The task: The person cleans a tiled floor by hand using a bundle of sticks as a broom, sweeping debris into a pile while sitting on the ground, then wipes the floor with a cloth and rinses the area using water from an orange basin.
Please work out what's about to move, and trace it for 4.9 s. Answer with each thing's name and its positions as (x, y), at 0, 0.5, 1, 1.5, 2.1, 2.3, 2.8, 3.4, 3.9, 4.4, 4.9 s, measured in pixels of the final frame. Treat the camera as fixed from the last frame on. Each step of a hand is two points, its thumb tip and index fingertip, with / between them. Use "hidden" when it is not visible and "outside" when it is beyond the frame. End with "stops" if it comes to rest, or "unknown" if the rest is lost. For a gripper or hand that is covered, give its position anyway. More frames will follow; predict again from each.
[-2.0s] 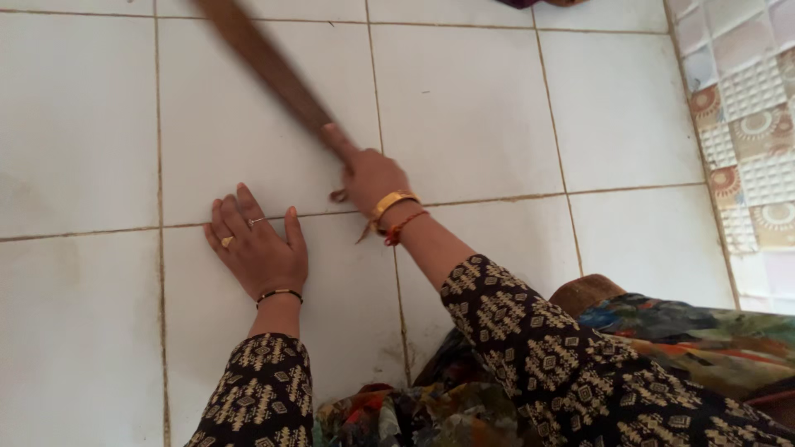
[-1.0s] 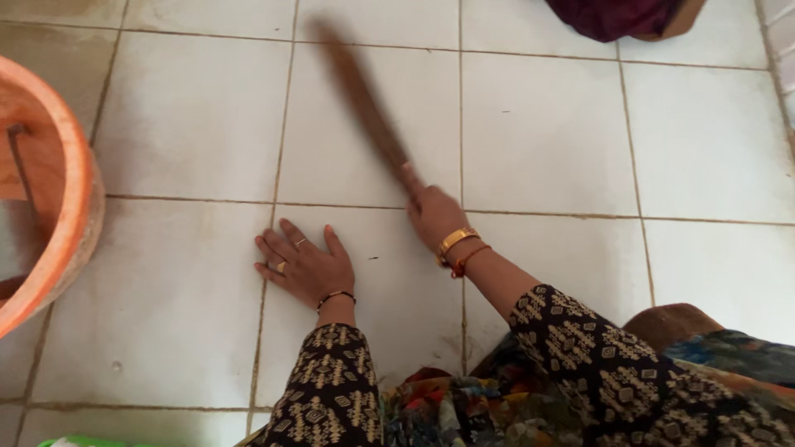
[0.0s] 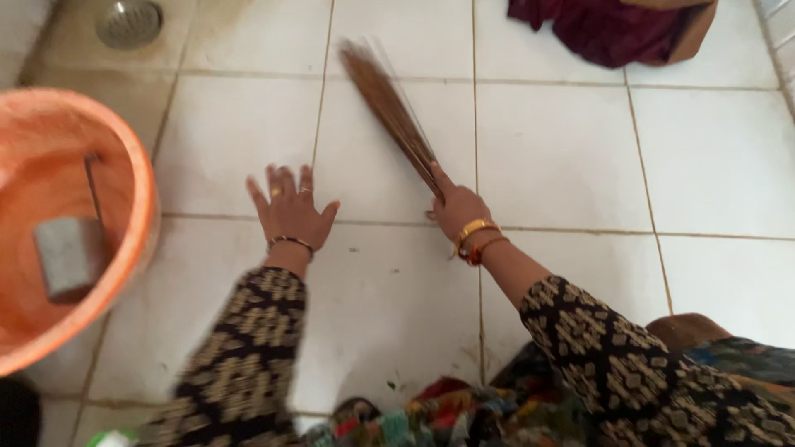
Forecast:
brown stick broom: (396, 120) (365, 160) (291, 214) (291, 206) (363, 164) (285, 218) (392, 149) (405, 137) (286, 195) (387, 128) (373, 132)
left hand: (335, 202)/(304, 167) (298, 197)/(287, 140) (236, 215)/(224, 165) (241, 220)/(236, 165) (243, 213)/(243, 160) (244, 208)/(244, 157) (244, 211)/(244, 157) (251, 214)/(253, 161) (254, 220)/(258, 165) (267, 219)/(271, 167) (273, 209)/(277, 157)
right hand: (439, 202)/(434, 162) (433, 231)/(426, 195) (395, 264)/(368, 242) (374, 270)/(352, 239) (401, 247)/(393, 205) (378, 278)/(351, 250) (416, 237)/(410, 188) (448, 223)/(434, 184) (365, 265)/(342, 229) (411, 217)/(406, 177) (411, 206)/(400, 167)

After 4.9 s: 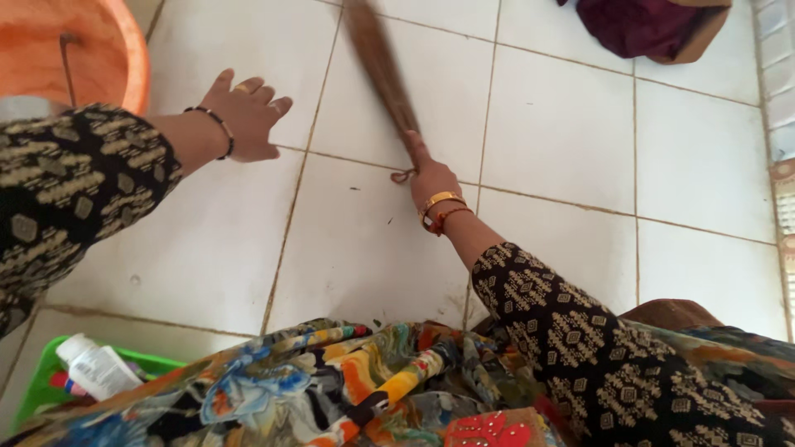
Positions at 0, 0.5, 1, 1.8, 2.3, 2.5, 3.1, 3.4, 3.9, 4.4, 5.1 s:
brown stick broom: (389, 87) (307, 111) (344, 104) (355, 124) (445, 89) (424, 98) (421, 88) (380, 113) (398, 84) (358, 104) (361, 94)
left hand: (276, 153)/(285, 100) (276, 159)/(286, 106) (266, 156)/(273, 106) (257, 160)/(266, 112) (258, 163)/(266, 119) (258, 163)/(266, 119) (259, 164)/(267, 120) (260, 164)/(267, 120) (290, 177)/(299, 117) (320, 173)/(323, 111) (319, 180)/(323, 116)
right hand: (417, 169)/(411, 128) (389, 201)/(359, 157) (398, 194)/(377, 145) (402, 214)/(387, 169) (463, 185)/(460, 137) (445, 196)/(443, 147) (455, 180)/(450, 135) (409, 198)/(403, 156) (421, 179)/(422, 136) (403, 207)/(389, 160) (402, 209)/(386, 155)

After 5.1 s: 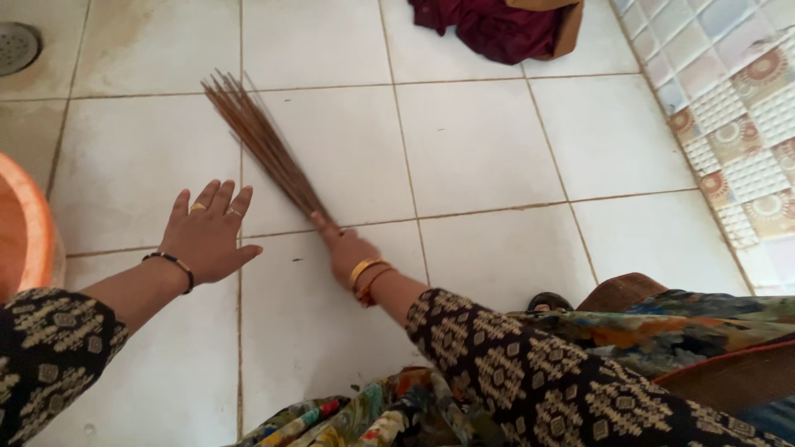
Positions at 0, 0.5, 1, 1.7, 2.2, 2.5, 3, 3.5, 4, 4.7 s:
brown stick broom: (276, 159) (309, 143) (354, 134) (316, 152) (241, 182) (344, 145) (263, 173) (373, 139) (327, 143) (281, 166)
left hand: (255, 250)/(245, 188) (252, 252)/(244, 190) (243, 259)/(231, 196) (245, 252)/(227, 190) (249, 254)/(232, 191) (244, 257)/(227, 196) (257, 251)/(240, 189) (250, 255)/(236, 193) stops
right hand: (345, 256)/(317, 208) (334, 243)/(326, 197) (361, 230)/(360, 183) (349, 244)/(338, 195) (328, 265)/(293, 226) (368, 253)/(370, 192) (347, 267)/(315, 224) (363, 245)/(378, 187) (384, 229)/(370, 187) (366, 251)/(335, 207)

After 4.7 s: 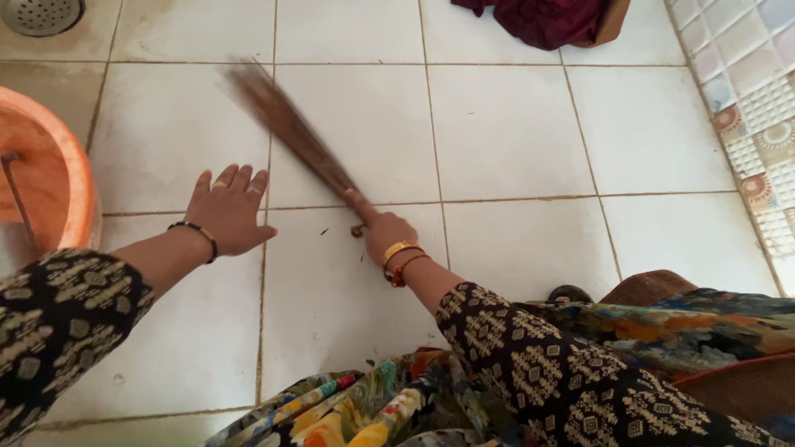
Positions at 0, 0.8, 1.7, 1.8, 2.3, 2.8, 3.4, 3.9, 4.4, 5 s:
brown stick broom: (304, 143) (296, 151) (338, 138) (391, 119) (290, 154) (395, 118) (398, 112) (314, 142) (370, 117) (395, 98)
right hand: (384, 233)/(355, 187) (383, 233)/(349, 191) (403, 224)/(375, 177) (421, 209)/(412, 164) (370, 250)/(335, 202) (407, 223)/(408, 172) (430, 207)/(419, 159) (380, 240)/(356, 192) (387, 215)/(384, 165) (415, 194)/(410, 142)

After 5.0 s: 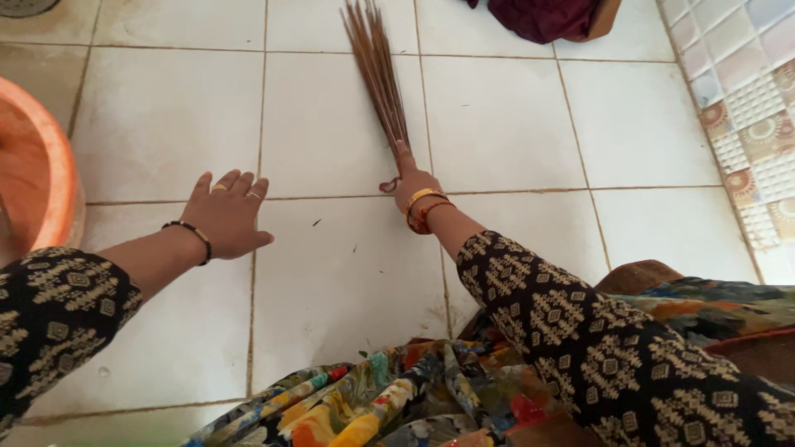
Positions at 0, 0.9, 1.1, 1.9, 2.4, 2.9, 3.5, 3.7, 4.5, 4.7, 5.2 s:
brown stick broom: (385, 93) (369, 90) (302, 109) (365, 96) (366, 109) (427, 100) (397, 85) (346, 85) (423, 86) (357, 91) (396, 97)
left hand: (267, 239)/(261, 180) (268, 234)/(264, 174) (275, 222)/(264, 163) (339, 171)/(316, 117) (399, 175)/(363, 141) (379, 174)/(336, 160) (403, 158)/(400, 150) (386, 159)/(379, 155) (411, 177)/(392, 164) (371, 161)/(361, 169) (399, 177)/(372, 159)
right hand: (406, 190)/(400, 137) (380, 188)/(382, 138) (353, 199)/(335, 149) (432, 181)/(403, 137) (438, 186)/(406, 144) (435, 205)/(431, 158) (405, 178)/(413, 135) (381, 190)/(398, 140) (397, 149)/(397, 109) (393, 154)/(397, 108) (417, 173)/(414, 132)

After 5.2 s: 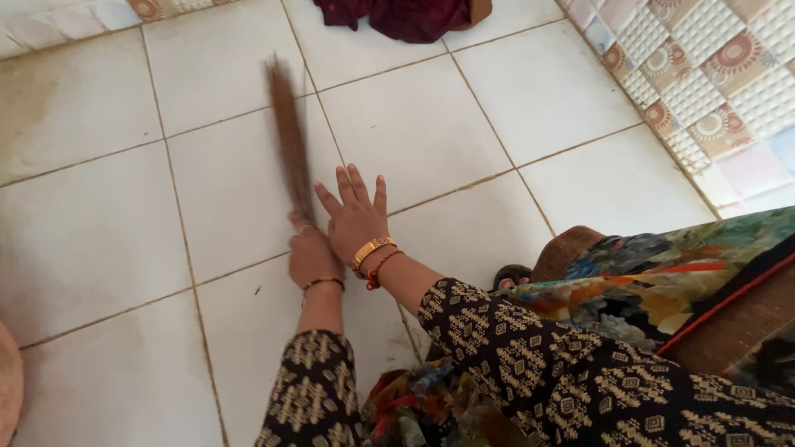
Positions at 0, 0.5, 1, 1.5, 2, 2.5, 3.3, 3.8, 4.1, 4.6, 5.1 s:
brown stick broom: (293, 151) (240, 169) (172, 194) (204, 192) (270, 178) (233, 191) (246, 182) (146, 212) (232, 181) (168, 200) (180, 201)
left hand: (320, 228)/(289, 218) (280, 238)/(258, 236) (239, 252)/(220, 259) (267, 254)/(238, 255) (291, 270)/(258, 249) (278, 287)/(238, 263) (284, 268)/(249, 249) (227, 271)/(186, 272) (276, 258)/(242, 247) (242, 269)/(202, 263) (240, 279)/(200, 268)
right hand: (334, 222)/(318, 183) (320, 238)/(314, 199) (329, 238)/(318, 202) (334, 240)/(325, 203) (326, 246)/(316, 211) (317, 251)/(308, 216) (323, 244)/(314, 210) stops

